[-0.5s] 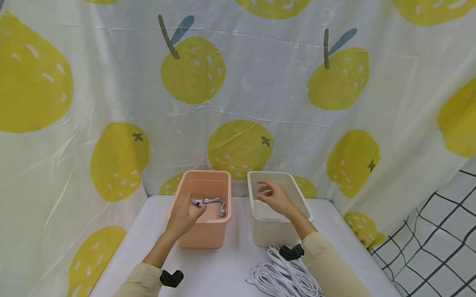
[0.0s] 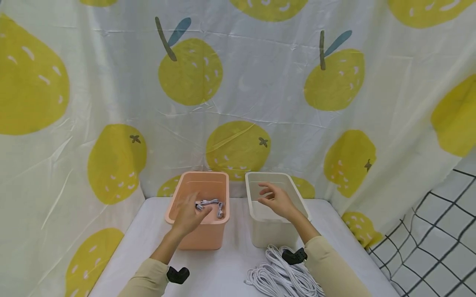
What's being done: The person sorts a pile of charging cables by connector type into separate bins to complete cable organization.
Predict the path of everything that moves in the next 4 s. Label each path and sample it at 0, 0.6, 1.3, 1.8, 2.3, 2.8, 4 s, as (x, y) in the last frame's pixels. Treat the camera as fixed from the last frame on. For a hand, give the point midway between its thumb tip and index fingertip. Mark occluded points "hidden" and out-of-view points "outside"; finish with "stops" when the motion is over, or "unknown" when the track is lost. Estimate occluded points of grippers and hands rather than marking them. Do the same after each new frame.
left hand: (210, 199) (220, 199) (242, 198) (255, 203) (265, 208) (263, 210) (262, 211)
right hand: (263, 193) (271, 196) (284, 204) (291, 210) (298, 228) (300, 254) (296, 275)

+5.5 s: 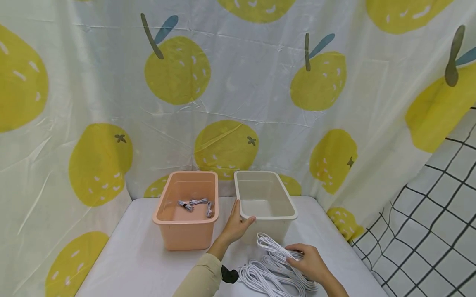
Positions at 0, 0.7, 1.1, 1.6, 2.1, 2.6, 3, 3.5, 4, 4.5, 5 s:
small coiled white cable: (282, 251) (287, 228) (285, 217) (281, 207) (281, 199) (273, 192) (275, 187) (266, 206) stops
right hand: (290, 256) (299, 237) (297, 226) (293, 214) (293, 206) (284, 197) (286, 183) (285, 193) (284, 192) (284, 193) (288, 198)

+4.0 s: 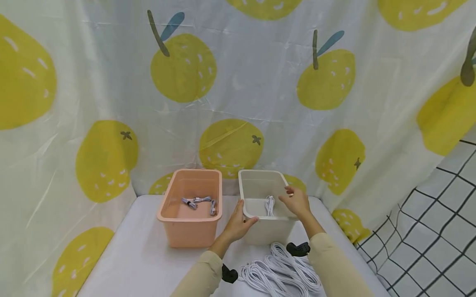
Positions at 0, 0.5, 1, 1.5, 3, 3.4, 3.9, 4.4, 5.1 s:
coiled white cable: (292, 260) (292, 260) (292, 260) (292, 260) (295, 262) (295, 262) (296, 262) (297, 259) (299, 252)
right hand: (288, 193) (289, 193) (293, 198) (298, 215) (300, 267) (300, 268) (302, 270) (304, 265) (307, 256)

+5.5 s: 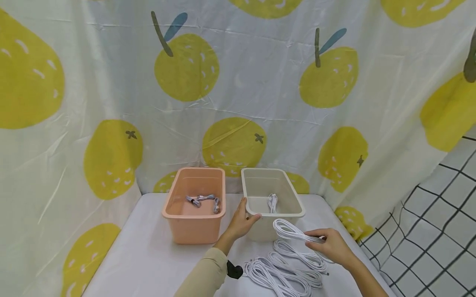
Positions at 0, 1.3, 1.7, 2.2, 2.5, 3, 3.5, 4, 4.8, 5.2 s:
coiled white cable: (302, 237) (299, 206) (296, 201) (289, 194) (279, 183) (269, 203) stops
right hand: (310, 241) (307, 209) (304, 204) (296, 196) (286, 186) (283, 183) (284, 184) (283, 184) (289, 188) (297, 198)

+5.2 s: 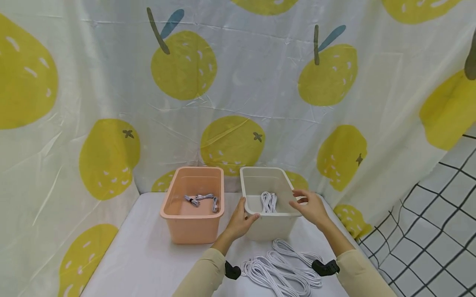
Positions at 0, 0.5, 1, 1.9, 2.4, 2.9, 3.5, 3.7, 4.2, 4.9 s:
thick coiled white cable: (271, 276) (271, 276) (271, 276) (272, 277) (273, 277) (274, 276) (278, 269) (280, 267) (287, 258) (295, 242)
right hand: (296, 197) (304, 216) (297, 245) (277, 285) (277, 286) (278, 282) (283, 273) (286, 271) (293, 261) (301, 244)

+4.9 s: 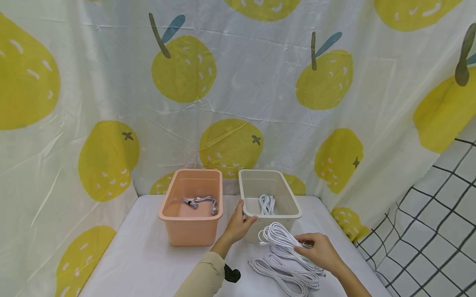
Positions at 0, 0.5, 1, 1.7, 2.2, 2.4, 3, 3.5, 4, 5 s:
thick coiled white cable: (292, 243) (290, 223) (289, 210) (282, 192) (268, 190) (265, 204) stops
right hand: (298, 246) (298, 228) (296, 215) (290, 195) (278, 181) (275, 187) (276, 190) (274, 191) (278, 193) (280, 218)

